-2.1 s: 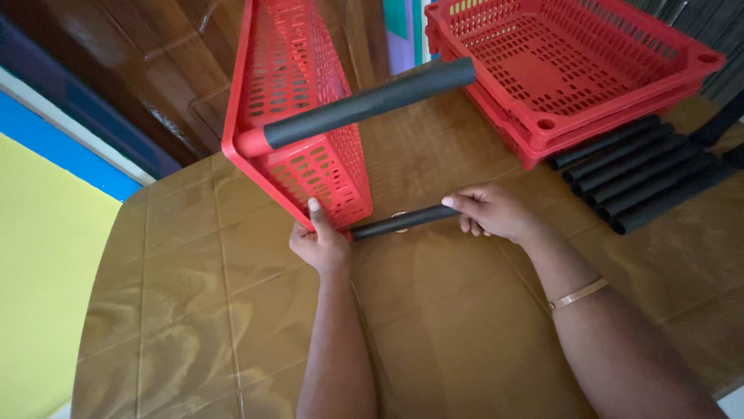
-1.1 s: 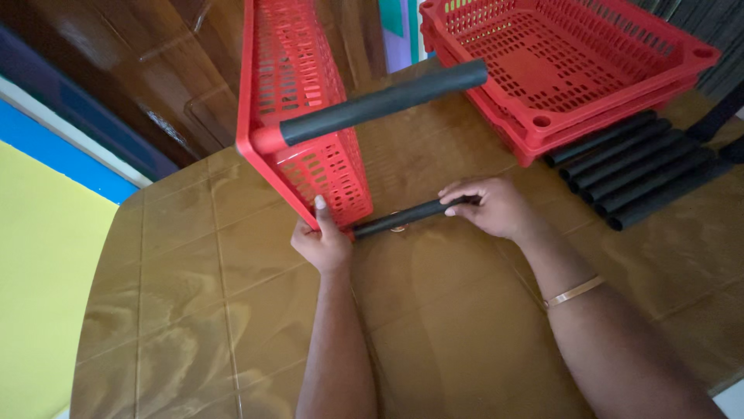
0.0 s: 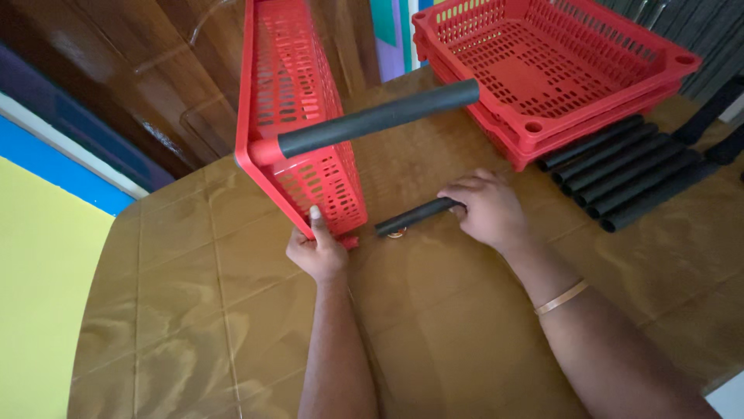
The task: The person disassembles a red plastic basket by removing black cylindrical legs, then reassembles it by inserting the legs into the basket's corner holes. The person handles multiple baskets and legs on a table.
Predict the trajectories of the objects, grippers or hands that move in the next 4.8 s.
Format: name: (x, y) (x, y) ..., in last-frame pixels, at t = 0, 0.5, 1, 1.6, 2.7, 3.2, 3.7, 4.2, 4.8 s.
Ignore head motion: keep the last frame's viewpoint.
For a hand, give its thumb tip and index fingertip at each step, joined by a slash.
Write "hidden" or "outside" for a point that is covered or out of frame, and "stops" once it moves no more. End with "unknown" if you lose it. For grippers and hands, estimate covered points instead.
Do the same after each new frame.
black plastic tube leg: (428, 211) (467, 230) (641, 209) (689, 218) (675, 207) (668, 203) (665, 213) stops
black plastic tube leg: (379, 119) (372, 119) (385, 120) (392, 122) (384, 129) (375, 126) (400, 129) (415, 137) (422, 176)
red basket with black corner caps: (298, 121) (297, 118) (312, 121) (314, 121) (313, 123) (308, 119) (314, 115) (328, 120) (319, 136)
left hand: (313, 210)/(327, 212) (318, 209)/(327, 211) (333, 209)/(343, 213) (333, 209)/(342, 211) (330, 209)/(343, 217) (323, 214)/(334, 217) (322, 208)/(327, 211) (335, 211)/(342, 215) (346, 187)/(334, 198)
right hand: (457, 207)/(443, 193) (495, 236)/(485, 220) (629, 228)/(670, 189) (653, 218)/(661, 220) (691, 183)/(691, 211) (680, 174)/(708, 171) (485, 157)/(508, 117) (409, 163)/(399, 121) (409, 192)/(415, 167)

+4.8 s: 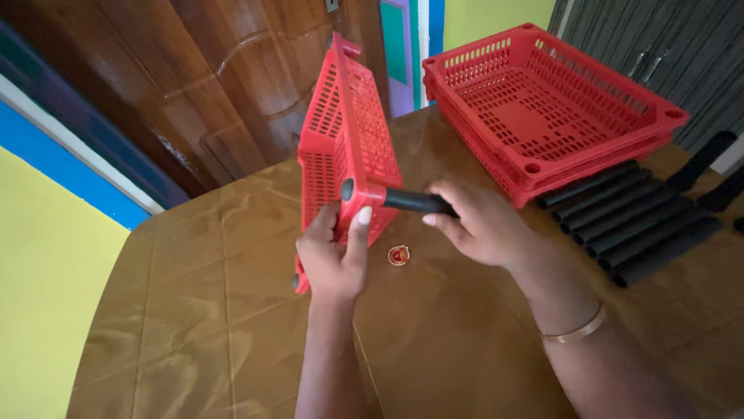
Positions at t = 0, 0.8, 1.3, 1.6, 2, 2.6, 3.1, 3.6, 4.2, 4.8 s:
black plastic tube leg: (436, 205) (430, 223) (430, 214) (435, 212) (437, 211) (434, 215) (467, 202) (526, 124) (668, 222) (705, 284)
red basket with black corner caps: (343, 163) (341, 173) (342, 169) (338, 169) (336, 170) (328, 173) (311, 164) (350, 179) (374, 194) (379, 194)
left hand: (364, 211)/(352, 221) (378, 211)/(355, 223) (374, 208)/(355, 222) (368, 206)/(351, 216) (370, 207)/(352, 216) (356, 206)/(336, 212) (307, 204)/(313, 210) (403, 209)/(379, 232) (459, 237)/(425, 242) (465, 240)/(431, 237)
right hand: (424, 219)/(430, 196) (414, 230)/(421, 226) (406, 220)/(427, 205) (417, 231)/(427, 210) (422, 223)/(445, 216) (417, 233)/(441, 223) (448, 220)/(472, 216) (511, 158)/(504, 160) (690, 236)/(703, 198) (732, 293)/(716, 272)

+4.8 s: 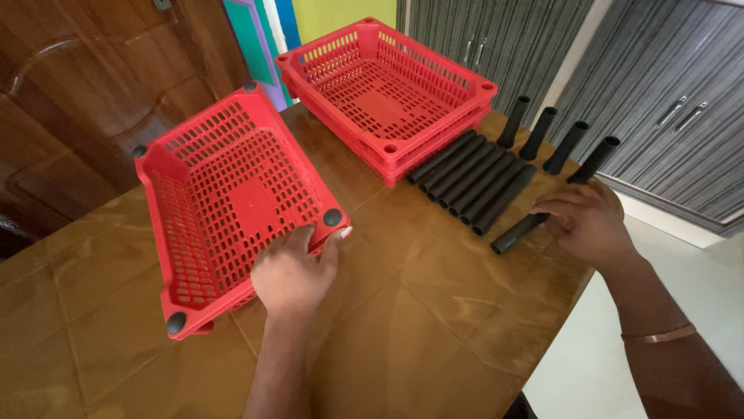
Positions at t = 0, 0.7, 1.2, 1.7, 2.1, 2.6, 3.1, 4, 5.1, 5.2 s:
black plastic tube leg: (532, 221) (518, 209) (512, 207) stops
red basket with black corner caps: (241, 205) (240, 208) (224, 209) (211, 212) (206, 208) (200, 211) (181, 216) (182, 226) outside outside
left hand: (340, 232)/(308, 237) (339, 234)/(309, 243) (305, 238)/(274, 267) (194, 233)/(194, 268) (247, 228)/(246, 213) (273, 246)/(262, 256) (259, 237)/(253, 257) (307, 244)/(276, 238) (114, 324)/(63, 318) (116, 318)/(61, 308)
right hand: (549, 223)/(536, 210) (533, 227)/(527, 213) (440, 224)/(439, 208) (337, 190)/(335, 192) (353, 175)/(344, 187) (366, 161)/(340, 201) (355, 172)/(333, 212) (301, 228)/(292, 227) (312, 230)/(306, 231) (313, 230)/(306, 231)

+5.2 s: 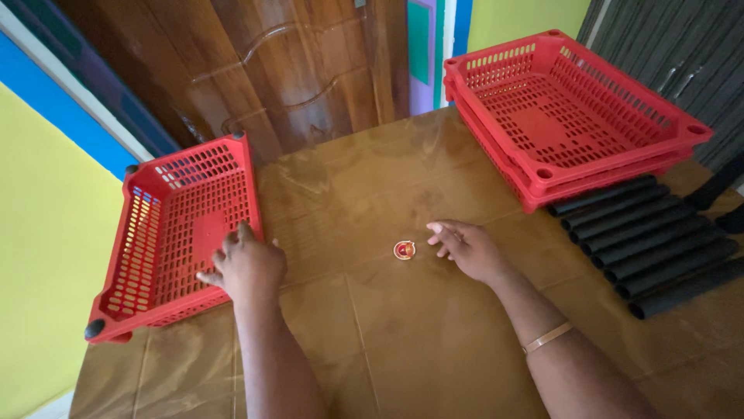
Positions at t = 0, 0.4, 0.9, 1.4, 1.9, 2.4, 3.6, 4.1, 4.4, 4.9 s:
red basket with black corner caps: (189, 236) (194, 243) (187, 249) stops
red perforated plastic basket: (560, 111) (560, 111) (560, 111) (560, 111) (560, 111) (560, 111) (560, 111) (560, 111) (572, 95) (567, 93)
left hand: (272, 245)/(242, 224) (266, 252)/(260, 233) (263, 258)/(258, 251) (285, 215)/(245, 205) (424, 227)/(418, 212) (430, 234)/(429, 229) (429, 233)/(424, 227) (559, 208)/(550, 161) (573, 189)/(566, 159) (551, 164)/(548, 155)
right hand: (439, 229)/(431, 227) (440, 229)/(432, 227) (444, 226)/(432, 230) (442, 225)/(431, 230) (441, 231)/(434, 228) (436, 231)/(434, 235) (440, 224)/(435, 227) (443, 217)/(448, 201) (433, 227)/(444, 237) (436, 229)/(450, 242)

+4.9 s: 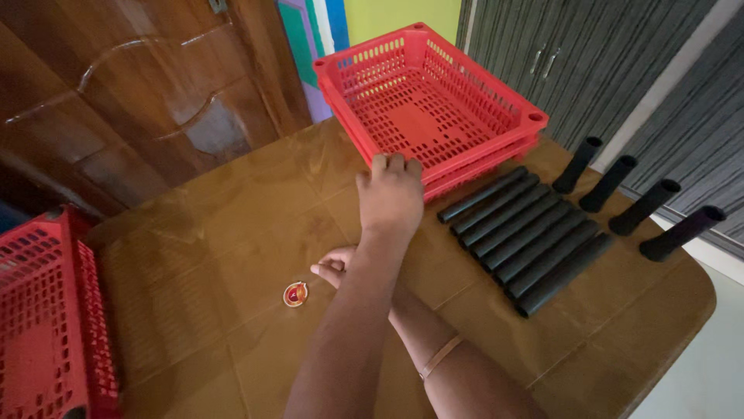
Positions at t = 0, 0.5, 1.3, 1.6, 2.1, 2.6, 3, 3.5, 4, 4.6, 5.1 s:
red perforated plastic basket: (423, 105) (423, 100) (421, 102) (419, 104) (413, 91) (332, 77) (161, 126) (96, 168) (28, 196) outside outside
red perforated plastic basket: (448, 180) (448, 180) (448, 180) (448, 180) (448, 180) (448, 180) (448, 180) (413, 132) (334, 190) (319, 214) (323, 212)
left hand: (412, 182)/(409, 173) (412, 181)/(410, 165) (401, 173)/(400, 158) (396, 169)/(395, 151) (395, 168)/(397, 147) (303, 188)/(305, 155) (193, 227)/(185, 207) (131, 258)/(125, 240) (85, 287)/(75, 262) outside outside
right hand: (312, 268)/(332, 279) (314, 264)/(329, 271) (330, 240)/(336, 227) (352, 235)/(357, 239) (353, 235)/(358, 230) (355, 219)/(359, 211) (357, 218)/(373, 218) (390, 221)/(386, 191) (298, 294)/(289, 269) (292, 334)/(291, 295) (296, 327)/(303, 304)

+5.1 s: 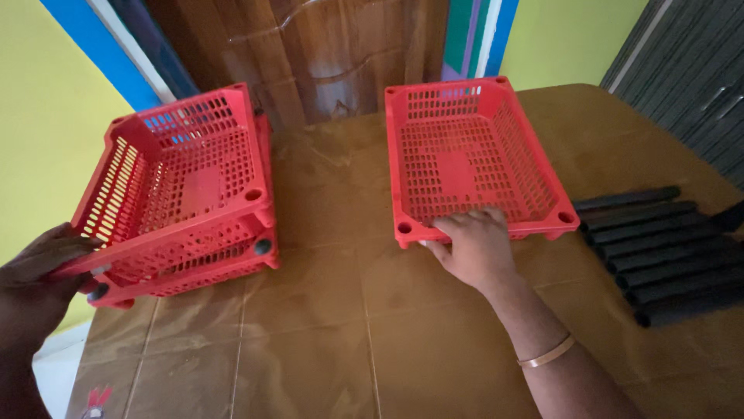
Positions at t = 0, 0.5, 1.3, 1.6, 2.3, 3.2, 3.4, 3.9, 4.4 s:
red basket with black corner caps: (192, 256) (192, 256) (192, 256) (192, 256) (229, 231) (230, 243) (232, 239) (222, 236) (311, 167)
red perforated plastic basket: (180, 184) (176, 186) (209, 168) (209, 168) (219, 165) (216, 178) (222, 173) (211, 155) (310, 70)
red perforated plastic basket: (467, 161) (466, 162) (474, 165) (465, 169) (458, 182) (437, 201) (439, 200) (427, 206) (397, 223)
left hand: (94, 269)/(93, 250) (90, 279)/(82, 259) (172, 255)/(187, 247) (189, 246)/(201, 244) (213, 201)/(217, 184) (185, 212)/(202, 184) (168, 269)/(191, 221) (165, 257)/(189, 216) (230, 172)/(262, 142)
right hand: (428, 244)/(438, 228) (426, 245)/(437, 229) (443, 239)/(432, 227) (438, 248)/(425, 234) (427, 263)/(424, 249) (386, 305)/(389, 276) (386, 303)/(392, 277) (369, 302)/(374, 284) (425, 205)/(439, 166)

